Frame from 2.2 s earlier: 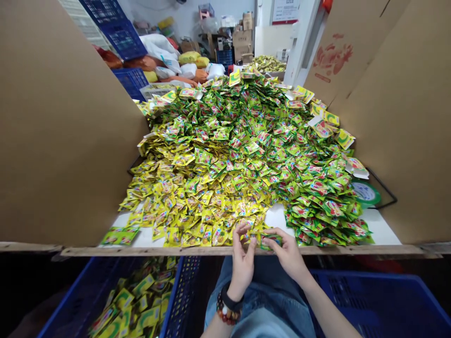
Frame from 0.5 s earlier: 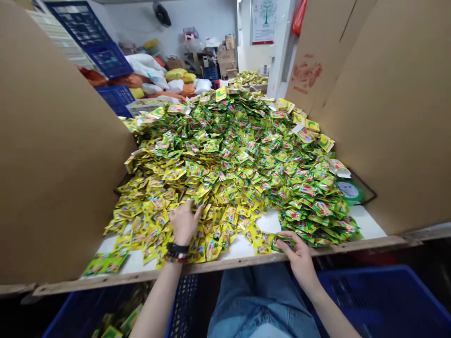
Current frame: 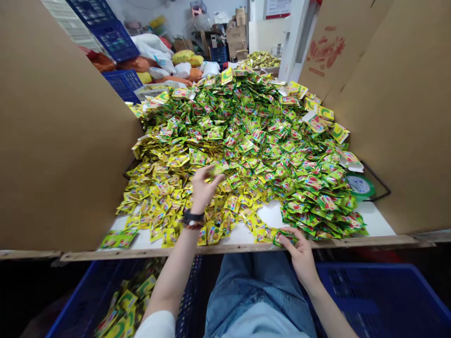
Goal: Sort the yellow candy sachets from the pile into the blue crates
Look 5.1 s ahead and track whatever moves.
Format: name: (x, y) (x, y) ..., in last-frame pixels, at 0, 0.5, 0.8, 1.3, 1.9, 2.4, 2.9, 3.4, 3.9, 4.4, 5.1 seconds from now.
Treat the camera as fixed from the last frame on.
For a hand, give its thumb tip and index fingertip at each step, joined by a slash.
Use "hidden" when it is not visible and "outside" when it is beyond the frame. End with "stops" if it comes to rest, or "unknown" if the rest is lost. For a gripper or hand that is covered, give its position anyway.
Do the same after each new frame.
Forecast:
small yellow candy box: hidden hidden hidden hidden (298, 116) (254, 223) (257, 235) (254, 237) (257, 239) (251, 235) (98, 327)
bunch of yellow and green sachets: (283, 238) (308, 224) (274, 210) (321, 148) (305, 122) (277, 219) (258, 223) hidden hidden hidden hidden
left hand: (224, 176)/(217, 167) (256, 197)/(258, 180) (252, 209)/(254, 206) (249, 210)/(254, 204) (253, 202)/(252, 189) (264, 226)/(252, 217) (267, 239)/(258, 224) (260, 239)/(251, 222) (264, 244)/(253, 230) (257, 240)/(248, 224) (147, 264)/(136, 261)
right hand: (280, 235)/(279, 231) (305, 218)/(302, 215) (276, 210)/(273, 208) (322, 145)/(324, 140) (304, 128)/(299, 127) (276, 221)/(269, 217) (263, 226)/(257, 226) (257, 233)/(248, 222) (251, 236)/(245, 222) (252, 235)/(245, 224) (275, 208)/(267, 202)

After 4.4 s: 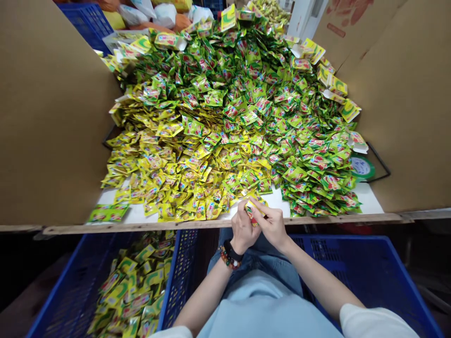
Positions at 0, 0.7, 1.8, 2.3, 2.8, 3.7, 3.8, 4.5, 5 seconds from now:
small yellow candy box: (250, 211) (91, 300) hidden hidden hidden hidden hidden hidden hidden
small yellow candy box: hidden hidden hidden hidden hidden (273, 187) (265, 189) (263, 213) (252, 213)
bunch of yellow and green sachets: hidden (264, 187) (257, 205) (270, 200) (366, 155) (295, 181) (292, 176) hidden hidden
left hand: (255, 216)/(247, 200) (139, 239)/(126, 237) (253, 212)/(254, 210) (268, 197)/(265, 195) (279, 187)/(274, 181) (271, 194)/(279, 181) (263, 197)/(263, 183) (265, 216)/(257, 202) (257, 214)/(250, 200)
right hand: (252, 211)/(245, 200) (275, 185)/(266, 179) (266, 209)/(264, 212) (275, 199)/(268, 191) (358, 155)/(351, 152) (300, 192)/(284, 192) (301, 180)/(286, 181) (264, 200)/(257, 202) (255, 211)/(247, 202)

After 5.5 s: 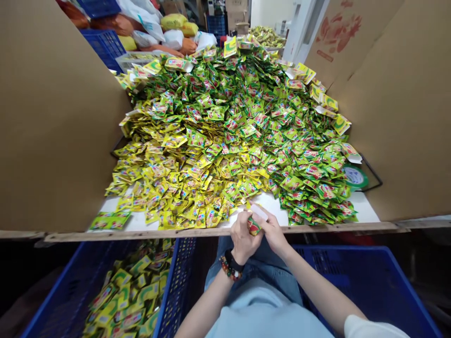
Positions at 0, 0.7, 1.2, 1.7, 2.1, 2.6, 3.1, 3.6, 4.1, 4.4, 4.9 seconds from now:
small yellow candy box: (255, 222) (248, 226) (98, 309) hidden hidden hidden hidden hidden hidden hidden hidden
small yellow candy box: (351, 153) (351, 153) (351, 153) (351, 153) (351, 153) (348, 145) (310, 168) (262, 197) (257, 222) stops
bunch of yellow and green sachets: hidden hidden hidden (258, 212) (268, 208) (272, 205) (277, 201) (284, 197) (265, 212) (261, 212) hidden
left hand: (258, 226)/(251, 212) (253, 225)/(248, 213) (171, 232)/(164, 230) (247, 209)/(249, 207) (257, 205)/(256, 207) (262, 208)/(260, 210) (264, 213)/(263, 215) (263, 207)/(259, 192) (259, 228)/(254, 211) (260, 232)/(255, 212) (262, 226)/(251, 207)
right hand: (253, 215)/(248, 203) (248, 235)/(241, 219) (252, 188)/(255, 183) (262, 207)/(267, 208) (275, 199)/(277, 196) (347, 145)/(350, 146) unknown

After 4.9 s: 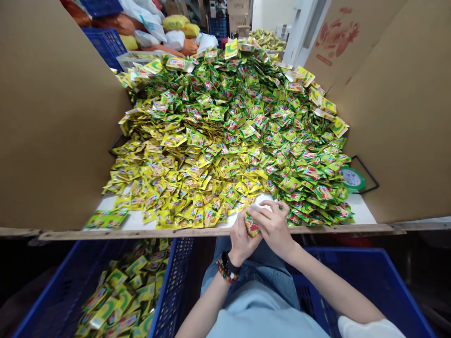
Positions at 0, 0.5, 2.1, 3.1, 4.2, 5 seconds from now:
yellow candy box with green swirl: hidden hidden hidden (256, 179) (251, 198) (242, 191)
yellow candy box with white flap: hidden hidden hidden hidden (333, 117) (297, 117)
left hand: (260, 226)/(249, 207) (260, 227)/(249, 213) (218, 213)/(214, 208) (248, 201)/(247, 189) (253, 208)/(259, 193) (238, 212)/(249, 202)
right hand: (253, 215)/(245, 208) (254, 216)/(251, 199) (339, 154)/(333, 150) (335, 158)/(335, 157) (335, 121)/(338, 121) (313, 119)/(315, 98)

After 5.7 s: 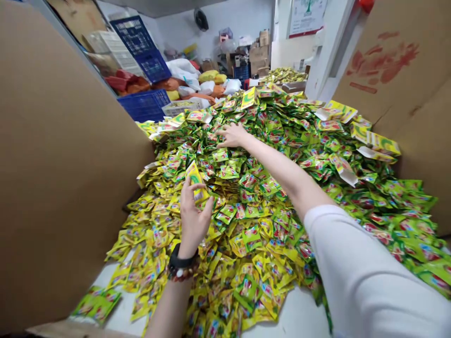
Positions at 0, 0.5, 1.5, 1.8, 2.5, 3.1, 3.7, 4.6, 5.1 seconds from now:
yellow candy box with green swirl: (196, 183) (218, 195) (217, 230) (225, 236) (264, 256) (272, 256) (203, 280) (133, 274) (131, 277)
left hand: (212, 198)/(206, 190) (232, 213)/(229, 203) (231, 249)/(225, 239) (240, 256)/(234, 244) (278, 289)/(274, 275) (287, 290)/(284, 278) (212, 303)/(204, 292) (145, 284)/(131, 282) (143, 282)/(129, 282)
right hand: (216, 147)/(216, 132) (260, 180)/(245, 169) (243, 169)/(244, 157) (282, 195)/(271, 182) (344, 243)/(329, 233) (316, 225)/(309, 207) (232, 199)/(223, 185) (160, 213)/(161, 201) (182, 219)/(179, 208)

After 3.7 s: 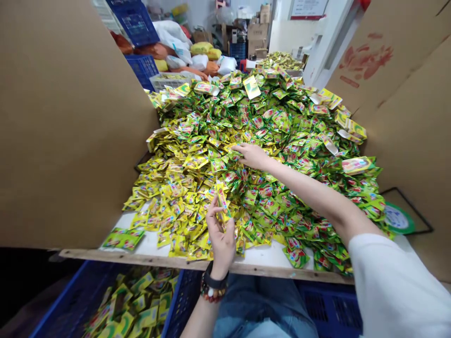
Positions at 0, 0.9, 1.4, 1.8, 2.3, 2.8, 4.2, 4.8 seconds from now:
yellow candy box with green swirl: (222, 204) (161, 210) (152, 217) (156, 219) (178, 204) (196, 198) (209, 207) (246, 194)
left hand: (230, 217)/(223, 211) (171, 214)/(158, 213) (165, 218)/(152, 218) (169, 219)/(157, 220) (190, 212)/(180, 207) (205, 210)/(201, 204) (223, 229)/(220, 223) (258, 223)/(260, 213)
right hand: (238, 158)/(230, 148) (176, 166)/(175, 158) (193, 175)/(188, 168) (206, 192)/(194, 185) (219, 227)/(202, 211) (226, 171)/(225, 157) (263, 272)/(246, 268) (301, 218)/(288, 201)

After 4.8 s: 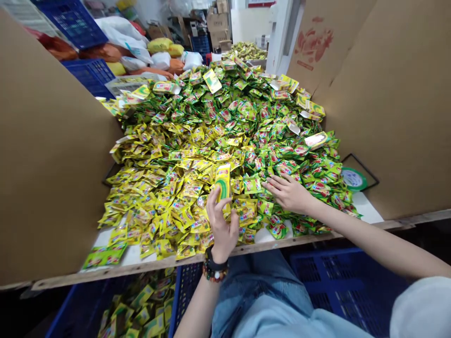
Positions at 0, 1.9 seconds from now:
yellow candy box with green swirl: (223, 188) (235, 173)
left hand: (231, 209)/(230, 200) (289, 63)/(281, 61)
right hand: (274, 198)/(261, 186) (305, 100)/(308, 105)

